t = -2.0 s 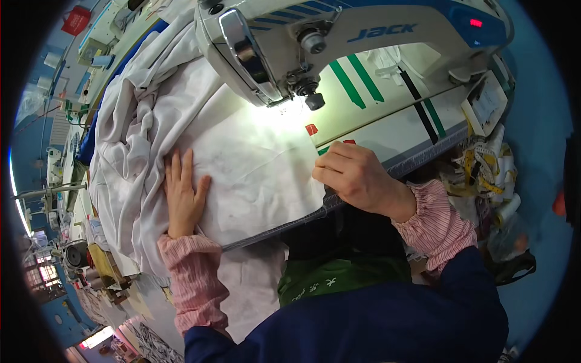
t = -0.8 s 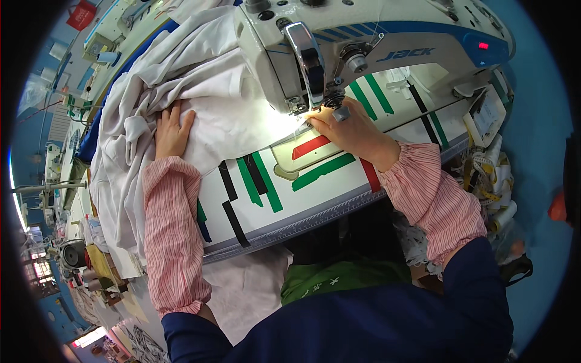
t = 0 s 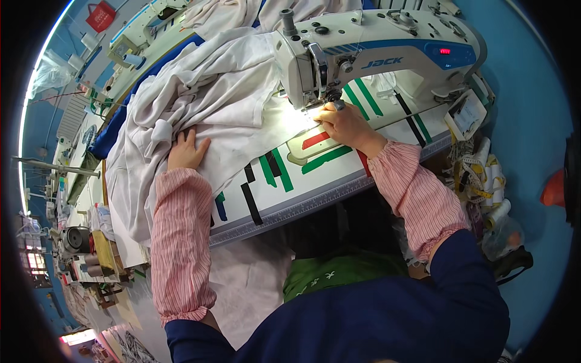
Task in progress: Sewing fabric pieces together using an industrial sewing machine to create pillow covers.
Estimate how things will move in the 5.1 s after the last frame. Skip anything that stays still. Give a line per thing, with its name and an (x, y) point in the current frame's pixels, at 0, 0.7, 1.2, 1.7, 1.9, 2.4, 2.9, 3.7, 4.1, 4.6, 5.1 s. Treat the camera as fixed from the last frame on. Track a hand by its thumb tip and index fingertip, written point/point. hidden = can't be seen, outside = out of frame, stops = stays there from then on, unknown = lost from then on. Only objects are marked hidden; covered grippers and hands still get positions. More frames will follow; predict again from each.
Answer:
large white fabric piece: (202, 113) (211, 141) (241, 131) (259, 129) (255, 136) stops
narrow white ribbon strip: hidden hidden hidden hidden (382, 94) (362, 98) (362, 105) (365, 111) (372, 136) (432, 176) (376, 182)
left hand: (207, 141)/(192, 127) (303, 162)/(305, 143) (311, 159)/(301, 133) (336, 158)/(330, 140) (363, 148)/(353, 145) (361, 112)/(358, 106) (359, 108)/(355, 107) (355, 109)/(353, 108) (353, 154)/(346, 158) (231, 179)/(237, 183) (372, 210)/(372, 202)
right hand: (321, 121)/(321, 121) (292, 225)/(293, 220) (343, 221)/(337, 217) (385, 97)/(385, 93) (383, 97)/(384, 93) (367, 95)/(366, 93) (366, 105)/(362, 105) (378, 112)/(378, 107) (398, 132)/(398, 128) (409, 119)/(406, 118) (384, 161)/(377, 170)

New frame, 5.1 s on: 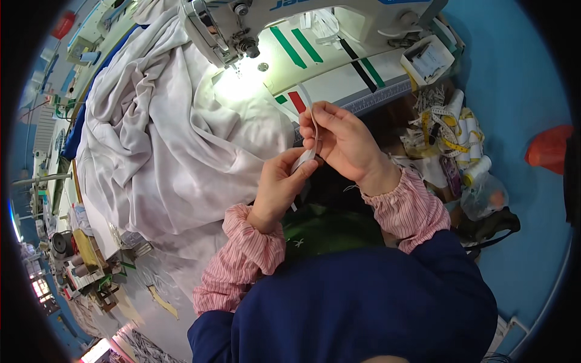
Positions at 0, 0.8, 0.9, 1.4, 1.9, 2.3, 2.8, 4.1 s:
narrow white ribbon strip: (314, 132) (305, 147) (302, 146) (420, 111) (302, 166) (328, 103) (348, 54) (348, 54)
narrow white ribbon strip: (300, 163) (303, 174) (301, 174) (146, 219) (279, 157) (262, 93) (259, 86) (245, 84)
left hand: (314, 163)/(316, 155) (308, 165)/(317, 171) (310, 167)/(316, 171) (151, 217)/(160, 214) (273, 128)/(279, 119) (247, 103)/(236, 111) (238, 92)/(238, 90) (225, 103)/(231, 94)
right hand: (318, 107)/(310, 117) (320, 150)/(317, 145) (316, 162)/(316, 160) (423, 125)/(421, 124) (286, 126)/(273, 107) (318, 28)/(313, 24) (281, 90)/(273, 69) (272, 87)/(288, 56)

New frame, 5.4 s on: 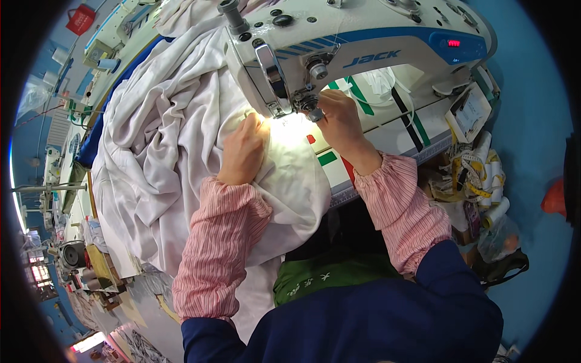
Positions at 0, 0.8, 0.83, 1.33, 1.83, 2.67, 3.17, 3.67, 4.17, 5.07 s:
large white fabric piece: (186, 150) (186, 142) (184, 144) (171, 180) (109, 107) (99, 96) (72, 140) (218, 198) (197, 177) (229, 255)
left hand: (262, 134)/(262, 130) (251, 120)/(253, 111) (248, 120)/(251, 110) (241, 291)/(231, 288) (79, 173)/(49, 188) (26, 146)/(26, 140) outside (142, 299)/(140, 286) (149, 187)/(141, 173) (315, 347)/(327, 344)
right hand: (307, 109)/(311, 108) (299, 158)/(309, 145) (297, 163)/(307, 148) (233, 202)/(221, 195) unknown

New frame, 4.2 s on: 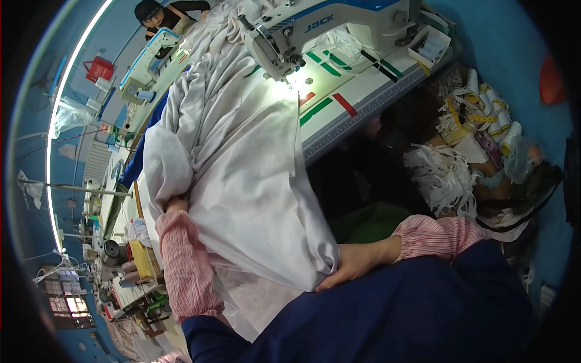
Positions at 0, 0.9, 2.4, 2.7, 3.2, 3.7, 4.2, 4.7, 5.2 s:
large white fabric piece: (231, 168) (281, 225) (273, 200) (249, 163) (250, 143) (245, 137) (240, 124) (234, 130) (243, 183)
left hand: (190, 179)/(183, 172) (356, 292)/(368, 284) (376, 299)/(384, 289) (279, 182)/(268, 167) (258, 157)/(249, 142) (244, 132)/(234, 121) (230, 116)/(221, 108) (212, 104)/(204, 99) (302, 199)/(299, 199)
right hand: (319, 286)/(310, 276) (379, 285)/(373, 294) (380, 216)/(377, 216) (379, 217)/(381, 216) (366, 185)/(366, 183) (344, 151)/(339, 147) (314, 121)/(310, 116) (304, 103)/(295, 104) (321, 198)/(318, 193)

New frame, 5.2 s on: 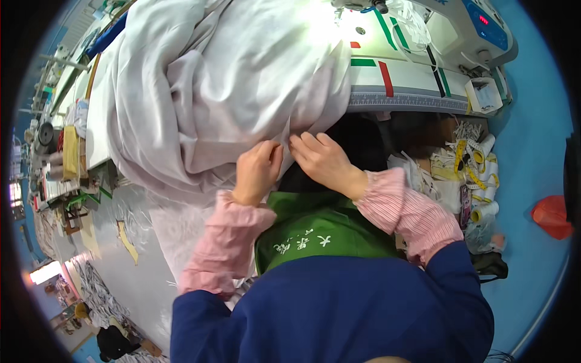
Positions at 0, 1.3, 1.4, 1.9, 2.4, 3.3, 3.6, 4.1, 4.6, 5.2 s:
large white fabric piece: (222, 95) (257, 87) (253, 72) (252, 52) (253, 40) (246, 33) (226, 59) (207, 54) (197, 49) (212, 25)
left hand: (281, 148)/(278, 147) (331, 230)/(335, 214) (240, 117)/(234, 94) (223, 76)/(200, 54) (216, 37)/(198, 25) outside outside (206, 148)/(204, 119) (145, 110)/(146, 109) (155, 79)/(153, 54)
right hand: (301, 157)/(300, 150) (369, 233)/(367, 232) (359, 221)/(357, 218) (361, 181)/(359, 174) (357, 135)/(356, 127) (351, 53)/(348, 46) (343, 51)/(335, 43) (289, 134)/(292, 124) (295, 165)/(298, 158) (352, 169)/(358, 157)

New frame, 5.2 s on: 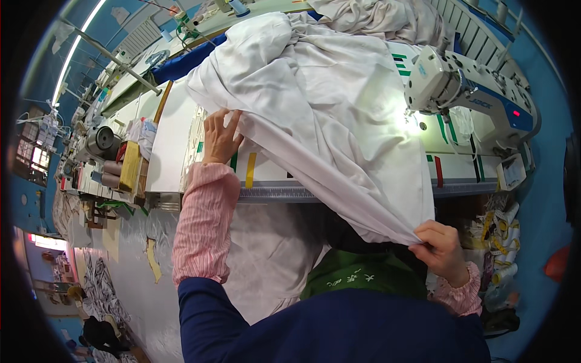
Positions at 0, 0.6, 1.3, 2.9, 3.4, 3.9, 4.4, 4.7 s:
large white fabric piece: (313, 109) (319, 103) (270, 160) (337, 141) (339, 130) (330, 123) (315, 118) (349, 99)
left hand: (236, 133)/(240, 110) (223, 108)/(229, 94) unknown
right hand: (411, 248)/(417, 240) (422, 246)/(429, 239) (326, 173)/(327, 167) (394, 271)/(396, 268) (406, 240)/(407, 235) (412, 202)/(412, 196) (411, 156)/(412, 153) (412, 151)/(413, 146)

